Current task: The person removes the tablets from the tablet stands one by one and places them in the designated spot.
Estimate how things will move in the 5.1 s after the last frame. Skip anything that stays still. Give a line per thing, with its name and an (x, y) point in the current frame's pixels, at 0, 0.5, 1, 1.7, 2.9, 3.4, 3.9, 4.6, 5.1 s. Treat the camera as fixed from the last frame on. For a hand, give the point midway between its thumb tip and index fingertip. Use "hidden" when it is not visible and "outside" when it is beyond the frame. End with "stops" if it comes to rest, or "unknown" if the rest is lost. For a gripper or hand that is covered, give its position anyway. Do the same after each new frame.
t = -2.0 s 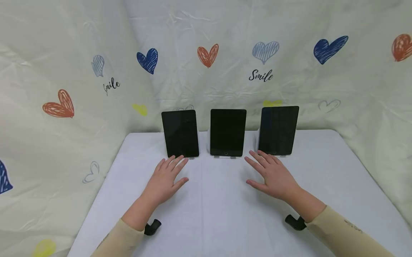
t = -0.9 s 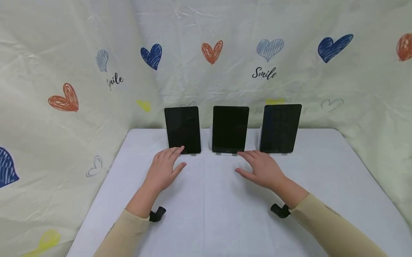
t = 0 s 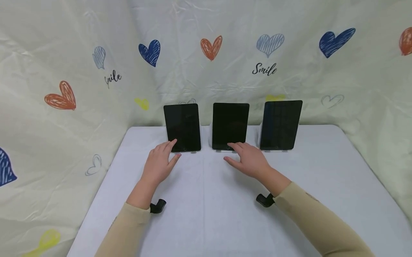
left hand: (183, 148) (176, 142) (173, 135) (171, 130) (172, 122) (171, 123) stops
right hand: (232, 153) (225, 147) (217, 141) (211, 133) (202, 122) stops

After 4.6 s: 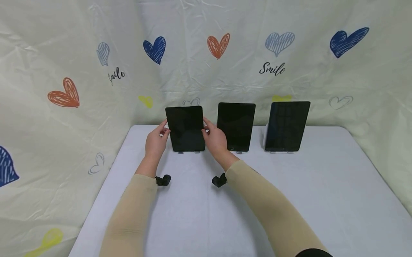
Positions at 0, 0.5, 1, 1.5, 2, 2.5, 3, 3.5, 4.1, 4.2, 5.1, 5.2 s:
black tablet: (185, 129) (185, 129) (187, 128) (187, 130) (186, 134) (186, 142) (185, 151) (185, 158) (184, 168) (185, 169) (185, 177) (185, 178)
left hand: (173, 124) (173, 124) (174, 123) (173, 124) (172, 127) (171, 134) (171, 142) (170, 149) (171, 158) (172, 160) (174, 169) (174, 170)
right hand: (208, 123) (208, 123) (209, 122) (209, 124) (209, 128) (209, 135) (208, 143) (208, 149) (208, 158) (208, 159) (209, 169) (208, 170)

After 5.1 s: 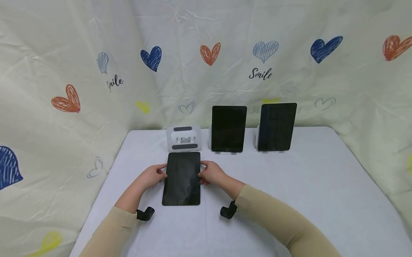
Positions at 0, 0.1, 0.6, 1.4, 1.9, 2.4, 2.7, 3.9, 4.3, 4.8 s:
left hand: (171, 171) (171, 172) (170, 175) (170, 175) (171, 176) (171, 174) (169, 172) (186, 156) (196, 151) (202, 146)
right hand: (204, 169) (204, 170) (203, 173) (203, 173) (203, 174) (204, 172) (205, 171) (221, 162) (230, 157) (242, 150)

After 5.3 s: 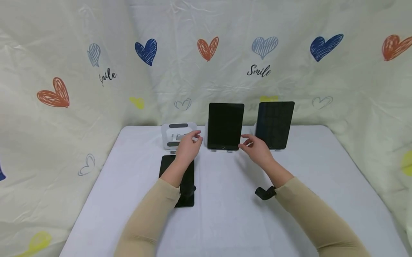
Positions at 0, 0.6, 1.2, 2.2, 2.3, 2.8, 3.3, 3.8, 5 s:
black tablet: (225, 126) (225, 126) (225, 127) (225, 127) (226, 127) (225, 127) (225, 128) (224, 128) (225, 148)
left hand: (207, 135) (212, 125) (214, 122) (214, 122) (214, 122) (213, 122) (213, 123) (211, 124) (212, 141)
right hand: (246, 141) (248, 129) (246, 124) (246, 124) (246, 124) (247, 124) (248, 123) (246, 124) (248, 142)

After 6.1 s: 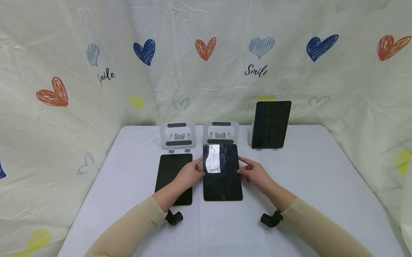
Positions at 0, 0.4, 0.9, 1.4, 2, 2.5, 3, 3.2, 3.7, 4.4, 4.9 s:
left hand: (209, 165) (210, 170) (211, 172) (211, 171) (210, 170) (214, 160) (225, 154) (231, 151) (243, 140) (259, 127) (261, 124)
right hand: (244, 164) (244, 168) (244, 169) (244, 170) (244, 170) (249, 165) (259, 158) (264, 153) (280, 138) (291, 125) (296, 120)

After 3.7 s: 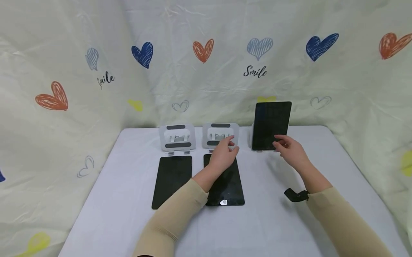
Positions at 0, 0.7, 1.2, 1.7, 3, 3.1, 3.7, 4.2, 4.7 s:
black tablet: (271, 126) (271, 126) (271, 127) (271, 127) (273, 127) (273, 127) (271, 129) (269, 137) (269, 148)
left hand: (242, 141) (259, 128) (261, 125) (263, 125) (262, 123) (262, 123) (259, 125) (256, 131) (257, 142)
right hand: (280, 139) (291, 126) (296, 121) (294, 121) (298, 123) (298, 122) (296, 124) (294, 131) (293, 140)

